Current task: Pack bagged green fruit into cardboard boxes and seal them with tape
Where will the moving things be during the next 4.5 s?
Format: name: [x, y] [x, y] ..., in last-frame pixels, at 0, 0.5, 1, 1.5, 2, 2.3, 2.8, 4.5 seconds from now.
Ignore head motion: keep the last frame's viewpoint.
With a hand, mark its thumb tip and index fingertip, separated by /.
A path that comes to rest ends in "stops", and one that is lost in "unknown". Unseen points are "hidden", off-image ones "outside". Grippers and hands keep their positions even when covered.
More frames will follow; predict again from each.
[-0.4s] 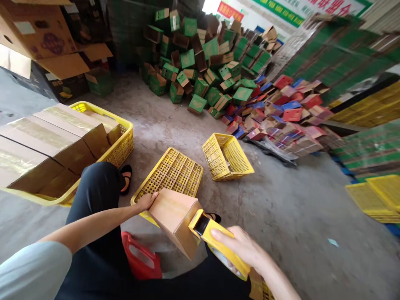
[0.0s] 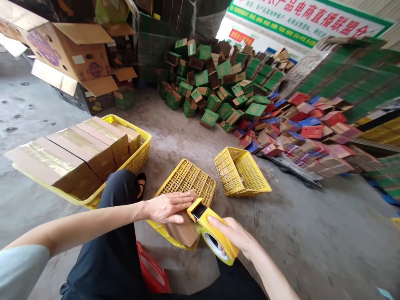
small brown cardboard box: [183, 225] [187, 224] [190, 224] [194, 223] [196, 220] [196, 223] [195, 220] [198, 223]
yellow tape dispenser: [213, 231] [216, 240] [228, 261] [226, 259] [238, 276] [232, 278] [225, 269] [228, 283]
left hand: [183, 220]/[195, 202] [180, 232]/[196, 207] [179, 233]/[195, 208] [188, 255]/[206, 219] [185, 251]/[205, 219] [185, 256]/[207, 225] [188, 269]/[213, 234] [195, 251]/[213, 226]
right hand: [208, 215]/[213, 235] [211, 225]/[216, 243] [223, 243]/[224, 258] [222, 243]/[223, 256] [233, 257]/[231, 270] [232, 262]/[230, 275] [226, 257]/[222, 266] [227, 271]/[223, 282]

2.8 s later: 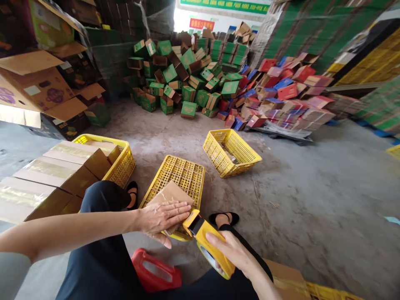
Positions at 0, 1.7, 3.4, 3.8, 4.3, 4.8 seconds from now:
small brown cardboard box: [172, 206] [172, 207] [145, 201] [158, 217] [168, 205] [170, 206]
yellow tape dispenser: [210, 243] [215, 255] [169, 226] [192, 252] [180, 213] hidden
left hand: [171, 254]/[191, 214] [173, 235]/[188, 205] [139, 172]/[144, 188] [148, 188]/[158, 203] [146, 181]/[158, 188] [161, 213]/[159, 189]
right hand: [207, 231]/[210, 241] [211, 244]/[213, 256] [166, 220]/[171, 229] [186, 243]/[196, 256] [175, 211]/[183, 220] unknown

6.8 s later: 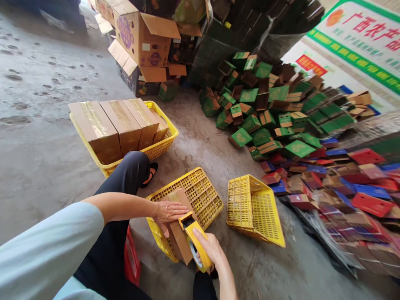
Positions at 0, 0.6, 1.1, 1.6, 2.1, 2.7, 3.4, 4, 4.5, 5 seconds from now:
small brown cardboard box: [179, 223] [182, 223] [182, 225] [184, 226] [183, 226] [178, 212] [181, 214] [181, 215] [182, 214] [173, 215]
yellow tape dispenser: [197, 242] [203, 250] [202, 252] [203, 254] [206, 267] [196, 250] [204, 268] [200, 268] [204, 281] [191, 284]
left hand: [173, 236]/[188, 216] [173, 234]/[188, 216] [174, 242]/[192, 225] [174, 241]/[194, 226] [176, 235]/[188, 228] [172, 237]/[191, 220] [173, 237]/[191, 220] [176, 255]/[196, 233] [173, 248]/[193, 234] [159, 253]/[181, 235]
right hand: [195, 228]/[196, 241] [200, 237]/[202, 251] [199, 237]/[202, 252] [202, 241]/[202, 255] [204, 251]/[205, 267] [197, 237]/[196, 251] [202, 250]/[201, 263] [200, 254]/[199, 268] [206, 264]/[202, 278] [192, 265]/[190, 280]

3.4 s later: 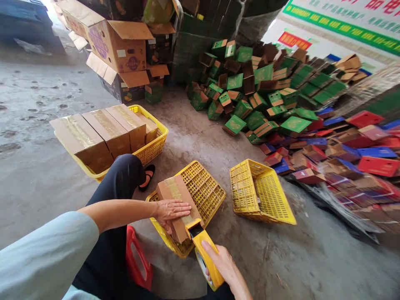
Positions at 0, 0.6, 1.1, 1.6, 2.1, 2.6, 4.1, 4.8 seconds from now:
small brown cardboard box: [179, 208] [178, 208] [179, 208] [170, 209] [167, 211] [172, 206] [168, 209] [170, 210]
yellow tape dispenser: [206, 255] [204, 256] [208, 268] [193, 273] [192, 276] [190, 282] outside [189, 273]
left hand: [173, 232]/[189, 212] [178, 248]/[195, 223] [175, 242]/[193, 224] [159, 249]/[181, 228] [161, 259]/[183, 239] [160, 248]/[182, 240] [160, 254]/[182, 243] [173, 184]/[169, 173]
right hand: [202, 238]/[204, 251] [201, 242]/[203, 256] [207, 250]/[207, 266] [192, 254]/[193, 270] [191, 263]/[192, 276] [189, 268]/[189, 284] [196, 285]/outside [185, 251]/[185, 271]

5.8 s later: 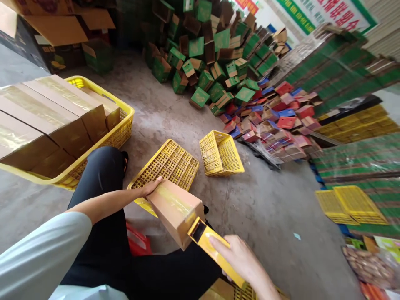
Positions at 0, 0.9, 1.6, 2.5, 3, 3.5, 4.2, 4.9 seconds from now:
small brown cardboard box: [166, 195] [170, 195] [173, 197] [181, 194] [180, 195] [180, 196] stops
yellow tape dispenser: [216, 251] [198, 217] [207, 228] [205, 233] [212, 245] [208, 247] [195, 236] [204, 253]
right hand: [208, 236]/[224, 255] [197, 204]/[199, 217] [205, 216]/[205, 226] [205, 219]/[202, 229] [216, 239]/[213, 248] [208, 237]/[207, 246] [196, 224]/[194, 235] [209, 248]/[200, 255]

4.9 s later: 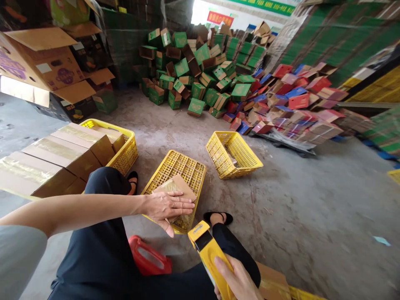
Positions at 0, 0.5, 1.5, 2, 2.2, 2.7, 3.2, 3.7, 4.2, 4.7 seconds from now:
small brown cardboard box: [176, 201] [176, 203] [157, 190] [177, 214] [180, 214] [166, 205] [170, 205] [173, 207] stops
yellow tape dispenser: [212, 260] [217, 270] [180, 219] [178, 213] [178, 210] [176, 205] [178, 204] [184, 208] [187, 212] [189, 215]
left hand: [174, 237]/[194, 213] [172, 231]/[192, 206] [155, 166]/[158, 177] [166, 187]/[176, 201] [165, 189]/[176, 202] [151, 185]/[158, 179] [158, 215]/[166, 189] [158, 215]/[167, 190] [163, 222]/[172, 196] [166, 227]/[176, 198]
right hand: [214, 252]/[210, 264] [217, 259]/[215, 276] [178, 208]/[181, 221] unknown

